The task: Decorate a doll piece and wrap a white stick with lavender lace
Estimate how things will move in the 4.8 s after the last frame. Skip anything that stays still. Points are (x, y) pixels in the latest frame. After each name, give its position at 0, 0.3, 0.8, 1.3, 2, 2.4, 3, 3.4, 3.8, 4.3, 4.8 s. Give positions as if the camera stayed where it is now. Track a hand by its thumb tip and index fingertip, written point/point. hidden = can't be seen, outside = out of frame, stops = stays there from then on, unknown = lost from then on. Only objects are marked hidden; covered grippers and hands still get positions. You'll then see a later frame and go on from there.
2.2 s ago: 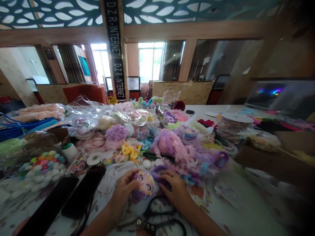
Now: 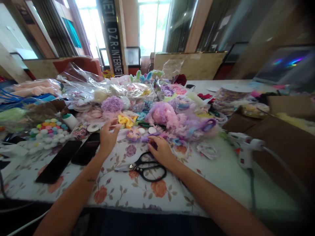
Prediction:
black-handled scissors: (144, 168) (144, 168) (138, 168) (140, 169) (160, 175) (160, 175) (160, 175) (160, 175) (160, 175) (161, 177) (171, 179)
fluffy lavender lace: (112, 104) (112, 104) (113, 99) (125, 116) (136, 144) (134, 143) (133, 142) (133, 142) (139, 130) (135, 144) (141, 151)
small white ball: (142, 130) (142, 130) (142, 130) (142, 130) (142, 130) (141, 135) (141, 147) hidden hidden hidden (140, 134)
left hand: (119, 125)/(118, 119) (114, 105)/(107, 97) (115, 103)/(110, 97) (120, 110)/(124, 114) (134, 148)/(138, 140) (135, 145)/(138, 137) unknown
right hand: (150, 144)/(147, 139) (149, 144)/(146, 140) (142, 182)/(137, 163) (145, 179)/(140, 167) (154, 141)/(150, 135) (150, 133)/(147, 132) (144, 151)/(143, 145) (142, 155)/(143, 149) (150, 155)/(153, 151) (161, 181)/(158, 170) (180, 184)/(176, 175)

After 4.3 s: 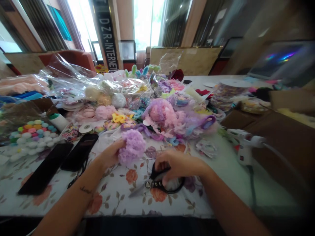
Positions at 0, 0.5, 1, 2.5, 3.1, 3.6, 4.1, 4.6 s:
black-handled scissors: (160, 180) (171, 182) (175, 183) (171, 170) stops
fluffy lavender lace: (132, 146) (138, 153) (127, 138) (135, 139) (125, 133) (126, 138) (128, 136) (122, 131)
left hand: (130, 142)/(131, 140) (137, 152)/(139, 143) (124, 134)/(126, 132) (134, 146)/(132, 130) (125, 137)/(118, 124) (126, 140)/(126, 133) (124, 133)/(123, 127) (113, 128)/(115, 123)
right hand: (161, 184)/(157, 172) (180, 186)/(176, 177) (181, 185)/(179, 177) (150, 135)/(153, 142) (143, 147)/(145, 149) (154, 136)/(152, 137) (157, 133)/(155, 137) (150, 140)/(150, 141)

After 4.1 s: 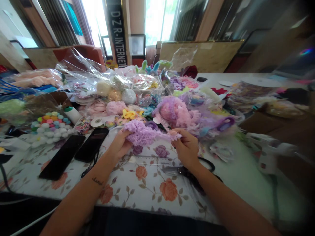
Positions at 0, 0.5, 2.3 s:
fluffy lavender lace: (139, 133) (133, 127) (128, 121)
left hand: (135, 129)/(134, 124) (124, 124)/(126, 119) (118, 121)/(121, 115)
right hand: (171, 132)/(168, 136) (163, 139)/(163, 139) (191, 120)/(197, 129)

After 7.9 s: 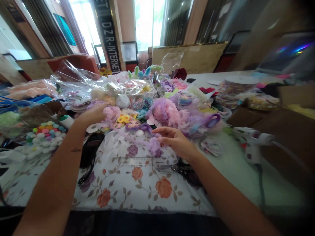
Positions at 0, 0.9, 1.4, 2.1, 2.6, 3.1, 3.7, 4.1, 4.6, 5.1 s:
fluffy lavender lace: (155, 144) (145, 127) (159, 138) (127, 117) (150, 140) (164, 127) (156, 133) (152, 139) (152, 141) (154, 148)
right hand: (158, 139)/(155, 132) (155, 137)/(157, 139) (176, 118)/(170, 123) (178, 119)/(178, 128) (158, 134)/(156, 139) (166, 126)/(161, 125) (161, 133)/(156, 139) (158, 135)/(155, 141) (181, 118)/(180, 127) (167, 130)/(167, 138)

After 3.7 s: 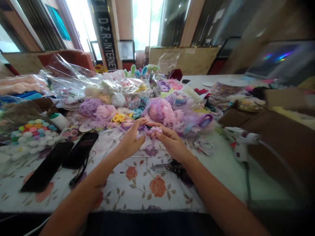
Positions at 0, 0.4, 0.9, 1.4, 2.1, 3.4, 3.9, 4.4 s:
fluffy lavender lace: (152, 132) (148, 138) (147, 140) (149, 147) (145, 127) (152, 172) (142, 183) (142, 183)
left hand: (146, 136)/(149, 120) (136, 136)/(137, 136) unknown
right hand: (156, 132)/(151, 138) (153, 134)/(150, 140) (176, 118)/(175, 126) (162, 130)/(162, 137) (161, 131)/(160, 126) (154, 142)/(146, 147) (150, 146)/(146, 151) (151, 146)/(145, 148)

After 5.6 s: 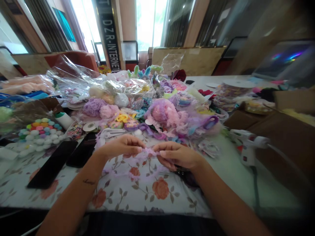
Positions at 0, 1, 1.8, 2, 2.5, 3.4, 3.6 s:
black-handled scissors: (184, 174) (184, 174) (184, 174) (184, 171) (184, 173) (190, 166) (190, 166)
fluffy lavender lace: (147, 155) (146, 156) (139, 175) (141, 173) (137, 176) (144, 168) (150, 149)
left hand: (143, 149)/(147, 150) (134, 136)/(135, 136) (119, 150)/(116, 151) (130, 143)/(128, 142) (126, 135)/(124, 140) (113, 128)/(118, 124) (151, 141)/(157, 141)
right hand: (160, 154)/(152, 155) (163, 140)/(165, 143) (167, 152)/(182, 153) (180, 171)/(182, 162) (198, 175)/(189, 168) (153, 139)/(158, 144) (151, 143)/(153, 149)

